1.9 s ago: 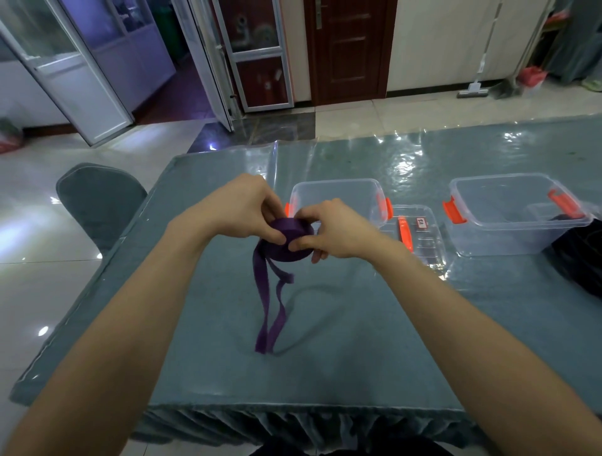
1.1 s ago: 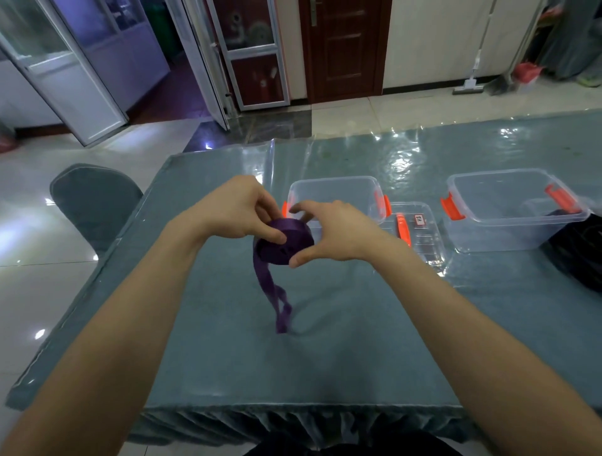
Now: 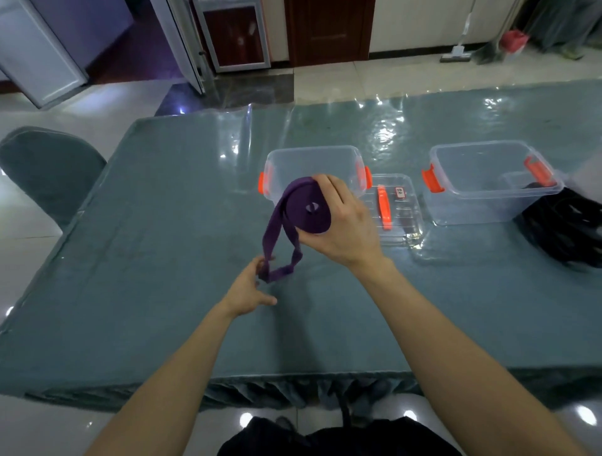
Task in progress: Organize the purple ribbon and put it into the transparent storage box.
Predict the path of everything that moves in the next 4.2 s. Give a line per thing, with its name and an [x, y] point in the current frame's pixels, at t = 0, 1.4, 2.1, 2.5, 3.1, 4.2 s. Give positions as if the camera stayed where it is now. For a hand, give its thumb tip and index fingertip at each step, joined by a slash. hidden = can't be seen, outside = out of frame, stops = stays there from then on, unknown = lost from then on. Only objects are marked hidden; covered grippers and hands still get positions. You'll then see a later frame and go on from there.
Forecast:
purple ribbon roll: [307, 207] [328, 274] [309, 252] [296, 259] [286, 202] [340, 188]
left hand: [274, 304]/[273, 266] [253, 301]/[249, 276] [157, 280]/[159, 270] [188, 323]/[173, 294] [276, 203]/[279, 189] [340, 187]/[341, 170]
right hand: [298, 226]/[318, 179] [321, 293]/[336, 263] [301, 270]/[322, 247] [289, 279]/[305, 244] [295, 209]/[293, 174] [340, 196]/[347, 187]

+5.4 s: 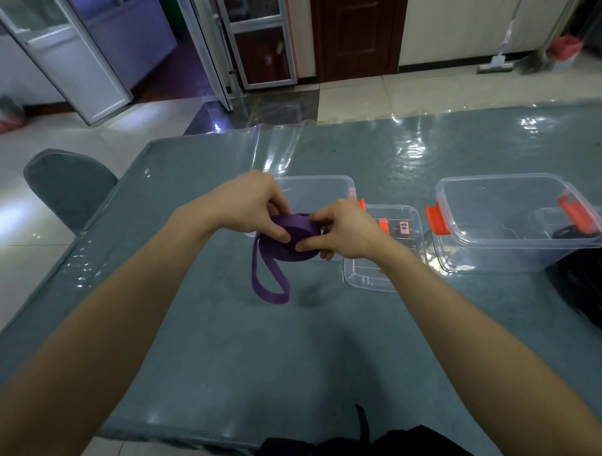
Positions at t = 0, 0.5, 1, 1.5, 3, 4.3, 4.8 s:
purple ribbon roll: [290, 238] [306, 216] [292, 243] [283, 242] [289, 247] [299, 190] [302, 188]
left hand: [288, 239]/[289, 225] [289, 231]/[287, 213] [277, 248]/[281, 234] [273, 242]/[278, 229] [285, 241]/[284, 220] [289, 192]/[287, 171] [299, 192]/[298, 178]
right hand: [298, 247]/[306, 238] [317, 232]/[314, 222] [305, 234]/[307, 228] [292, 242]/[295, 230] [299, 251]/[301, 239] [310, 196]/[319, 197] [295, 214]/[319, 174]

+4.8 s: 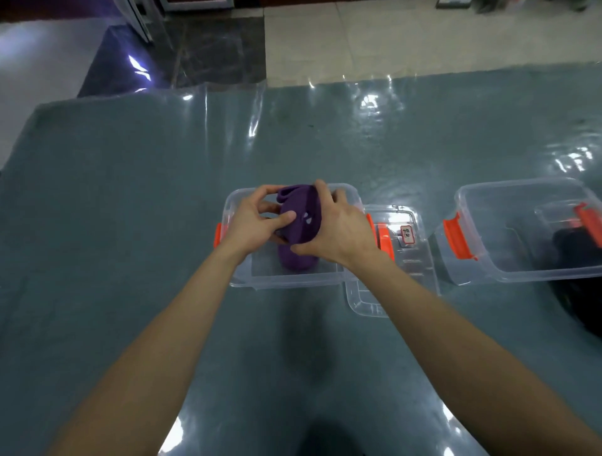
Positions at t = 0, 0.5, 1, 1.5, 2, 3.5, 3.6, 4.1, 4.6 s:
purple ribbon roll: [301, 216] [288, 242] [289, 238] [292, 239] [299, 243] [298, 238] stops
clear lid with orange handle and label: [389, 254] [389, 254] [389, 254] [389, 254] [388, 257] [447, 370] [439, 347] [301, 217] [293, 229]
left hand: [293, 214]/[287, 193] [277, 241]/[280, 230] [278, 239]/[277, 233] [281, 240]/[275, 238] [299, 259]/[327, 242] [418, 317]/[405, 293] [396, 300]/[393, 284] [235, 236]/[217, 229] [230, 253]/[219, 241]
right hand: [292, 247]/[316, 186] [287, 269]/[303, 225] [291, 267]/[311, 225] [294, 272]/[316, 229] [389, 270]/[388, 261] [455, 417]/[474, 408] [459, 391]/[474, 379] [380, 238]/[382, 241] [356, 242]/[371, 223]

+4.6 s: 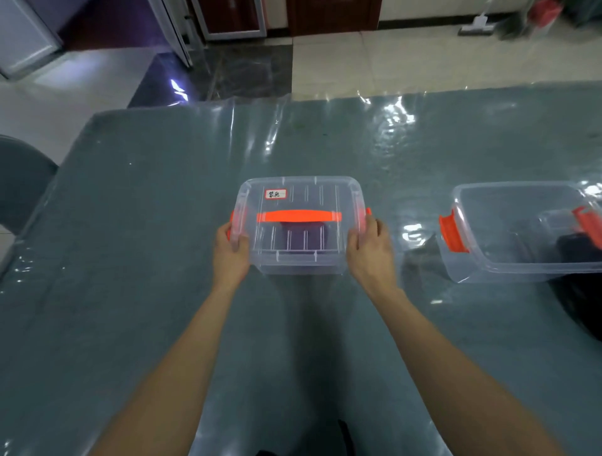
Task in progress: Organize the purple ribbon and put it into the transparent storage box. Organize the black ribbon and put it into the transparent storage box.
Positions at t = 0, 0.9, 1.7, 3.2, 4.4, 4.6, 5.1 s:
thin black ribbon: [579, 287] [579, 287] [579, 287] outside [392, 337] [390, 336] [383, 326]
left hand: [242, 235]/[233, 226] [246, 232]/[232, 225] [468, 335]/[467, 318] outside [395, 383]/[378, 367] [404, 387]/[393, 375] [399, 340]/[391, 340]
right hand: [355, 231]/[370, 216] [356, 225]/[366, 225] [568, 335]/[558, 328] outside [481, 357]/[477, 348] [441, 394]/[463, 372] [427, 360]/[444, 346]

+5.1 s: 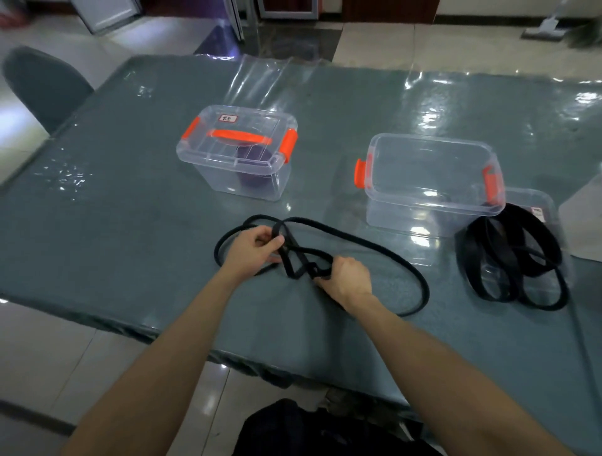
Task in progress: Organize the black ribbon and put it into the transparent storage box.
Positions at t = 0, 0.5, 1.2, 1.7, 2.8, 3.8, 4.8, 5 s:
thin black ribbon: [303, 256] [305, 258] [387, 197] [401, 7] [364, 227] [349, 239] [357, 225] [359, 223]
left hand: [280, 239]/[279, 242] [262, 246]/[262, 251] [464, 80]/[453, 90] outside [374, 113]/[385, 131] [361, 161]/[371, 147] [384, 134]/[388, 114] [390, 123]/[390, 107]
right hand: [314, 274]/[337, 270] [341, 265]/[343, 265] outside outside [421, 115]/[412, 77] [384, 136]/[383, 150] [391, 129]/[394, 126] [398, 119]/[396, 116]

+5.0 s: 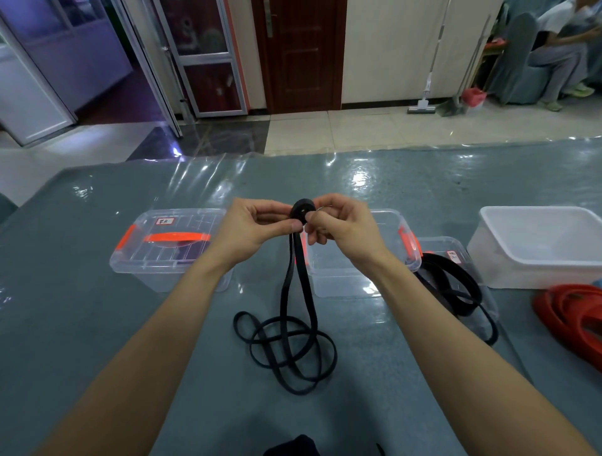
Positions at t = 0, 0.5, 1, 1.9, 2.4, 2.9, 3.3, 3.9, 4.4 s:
thin black ribbon: [292, 318] [288, 321] [292, 319] [290, 323] [288, 323] [288, 319] [285, 324] [290, 320] [301, 333]
left hand: [300, 225]/[299, 208] [294, 251]/[301, 244] [300, 230]/[301, 213] [302, 248]/[305, 233] [297, 237]/[301, 223] [301, 222]/[302, 204] [291, 248]/[300, 238] [298, 220]/[295, 199] [319, 249]/[314, 231]
right hand: [308, 216]/[307, 214] [304, 251]/[308, 244] [309, 224]/[308, 220] [313, 246]/[316, 242] [306, 237]/[312, 234] [312, 223]/[310, 216] [297, 250]/[301, 247] [312, 220]/[309, 218] [326, 248]/[329, 243]

